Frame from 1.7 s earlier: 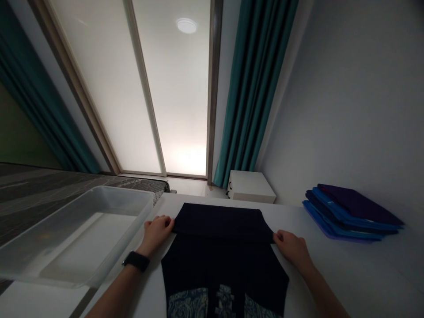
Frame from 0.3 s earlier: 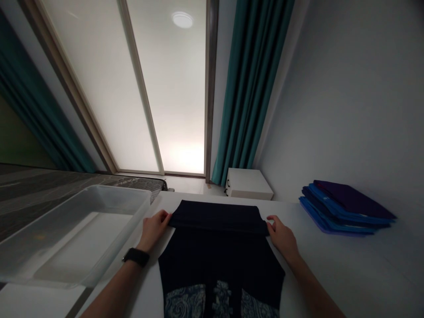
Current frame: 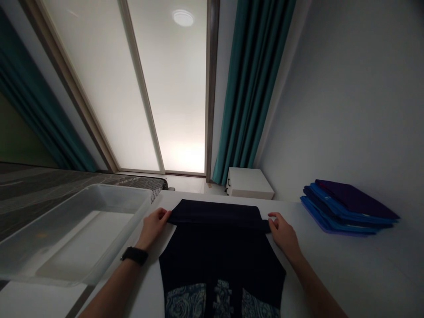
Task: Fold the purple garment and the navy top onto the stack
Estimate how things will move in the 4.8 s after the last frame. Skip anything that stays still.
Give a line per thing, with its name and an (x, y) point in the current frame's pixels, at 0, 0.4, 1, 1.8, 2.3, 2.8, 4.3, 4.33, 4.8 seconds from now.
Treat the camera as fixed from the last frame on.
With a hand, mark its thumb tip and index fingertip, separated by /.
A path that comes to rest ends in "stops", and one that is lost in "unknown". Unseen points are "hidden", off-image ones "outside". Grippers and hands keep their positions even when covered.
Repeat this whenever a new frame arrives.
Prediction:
left hand: (171, 211)/(168, 218) (171, 214)/(168, 216) (188, 225)/(189, 226) (199, 229)/(200, 234) (213, 244)/(220, 225) (190, 204)/(194, 199) (201, 210)/(206, 199) (206, 214)/(211, 201) (219, 222)/(221, 208)
right hand: (270, 220)/(268, 218) (270, 223)/(267, 221) (255, 230)/(250, 229) (242, 233)/(240, 238) (233, 245)/(228, 227) (256, 207)/(253, 202) (241, 208)/(239, 200) (237, 209)/(235, 200) (223, 218)/(223, 206)

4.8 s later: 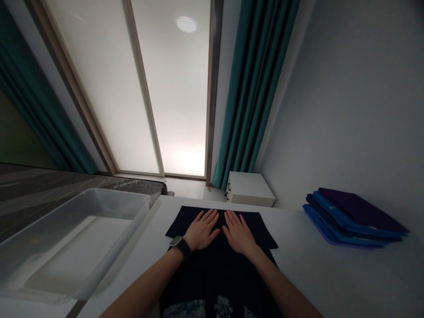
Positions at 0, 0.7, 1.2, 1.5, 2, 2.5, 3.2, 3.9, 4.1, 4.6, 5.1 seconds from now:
navy top with paisley panels: (221, 265) (222, 263) (220, 261) (222, 258) (220, 258) (223, 257) (224, 263) (224, 281) (224, 282) (224, 279) (226, 271)
left hand: (220, 230)/(222, 215) (194, 218)/(196, 206) (197, 220)/(199, 206) (208, 228)/(210, 212) (189, 212)/(194, 205) unknown

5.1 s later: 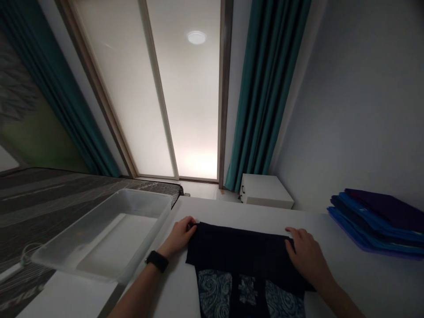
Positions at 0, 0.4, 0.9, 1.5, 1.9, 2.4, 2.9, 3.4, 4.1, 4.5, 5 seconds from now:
navy top with paisley panels: (247, 269) (246, 264) (248, 259) (248, 263) (248, 271) (246, 273) (240, 268) (238, 267) (243, 275) stops
left hand: (195, 226)/(196, 227) (195, 227)/(198, 226) (195, 225)/(198, 225) (194, 224)/(196, 219) (221, 250)/(221, 228) (222, 246)/(220, 226) (300, 274)/(295, 245) (305, 283)/(296, 248) (263, 255)/(263, 235) (235, 252)/(234, 230) (217, 244)/(217, 225)
right hand: (286, 239)/(282, 233) (201, 245)/(197, 246) (195, 262)/(191, 264) (218, 258)/(209, 256) (247, 257)/(244, 236) (253, 251)/(251, 233) (301, 236)/(300, 242) (295, 233)/(290, 232) (269, 247)/(260, 232) (251, 256)/(249, 235) (264, 252)/(268, 234)

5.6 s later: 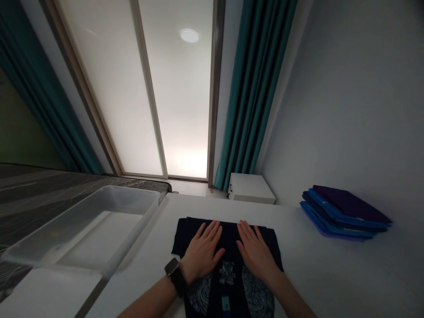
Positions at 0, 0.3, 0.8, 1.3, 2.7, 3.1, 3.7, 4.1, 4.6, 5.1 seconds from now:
left hand: (223, 249)/(223, 228) (221, 251)/(224, 232) (185, 222)/(183, 221) (182, 221)/(185, 216) (185, 218)/(189, 213) (191, 221)/(192, 211) (180, 233)/(184, 228) (179, 236)/(183, 237) (219, 238)/(220, 222) (197, 229)/(197, 215)
right hand: (237, 241)/(237, 225) (230, 245)/(229, 229) (266, 230)/(270, 228) (267, 230)/(264, 221) (267, 230)/(262, 221) (269, 229)/(269, 222) (274, 242)/(268, 230) (274, 245)/(269, 237) (234, 237)/(233, 222) (235, 238)/(238, 222)

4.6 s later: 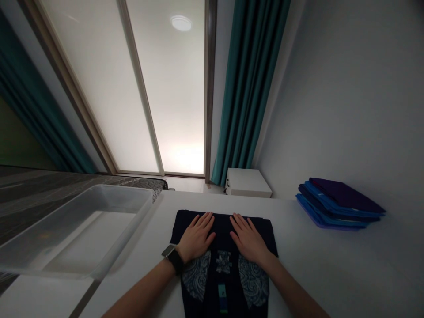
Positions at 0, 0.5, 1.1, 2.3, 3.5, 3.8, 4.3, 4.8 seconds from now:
left hand: (215, 234)/(216, 218) (193, 225)/(193, 212) (195, 227)/(194, 211) (192, 218)/(194, 216) (174, 269)/(180, 273) (173, 268)/(181, 269) (198, 282)/(207, 267) (201, 277)/(206, 269)
right hand: (231, 232)/(229, 217) (232, 233)/(234, 217) (240, 230)/(241, 216) (252, 225)/(249, 222) (283, 277)/(273, 274) (283, 280)/(275, 276) (264, 286)/(254, 275) (263, 274)/(254, 274)

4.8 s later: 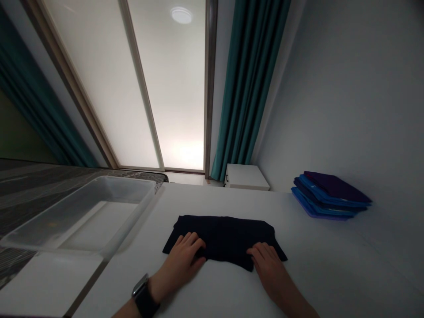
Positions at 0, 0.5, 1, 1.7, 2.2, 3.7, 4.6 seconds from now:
navy top with paisley panels: (225, 240) (225, 242) (224, 246) (226, 249) (226, 251) (223, 252) (228, 257)
left hand: (200, 257)/(204, 251) (201, 255)/(203, 254) (198, 261)/(202, 263) (197, 262)/(200, 264) (208, 279)/(210, 278) (249, 292)/(250, 287) (181, 259)/(189, 257)
right hand: (256, 255)/(248, 255) (257, 261)/(248, 263) (260, 269)/(248, 268) (255, 278)/(251, 287) (252, 286)/(247, 284) (263, 298)/(249, 289) (204, 294)/(196, 278)

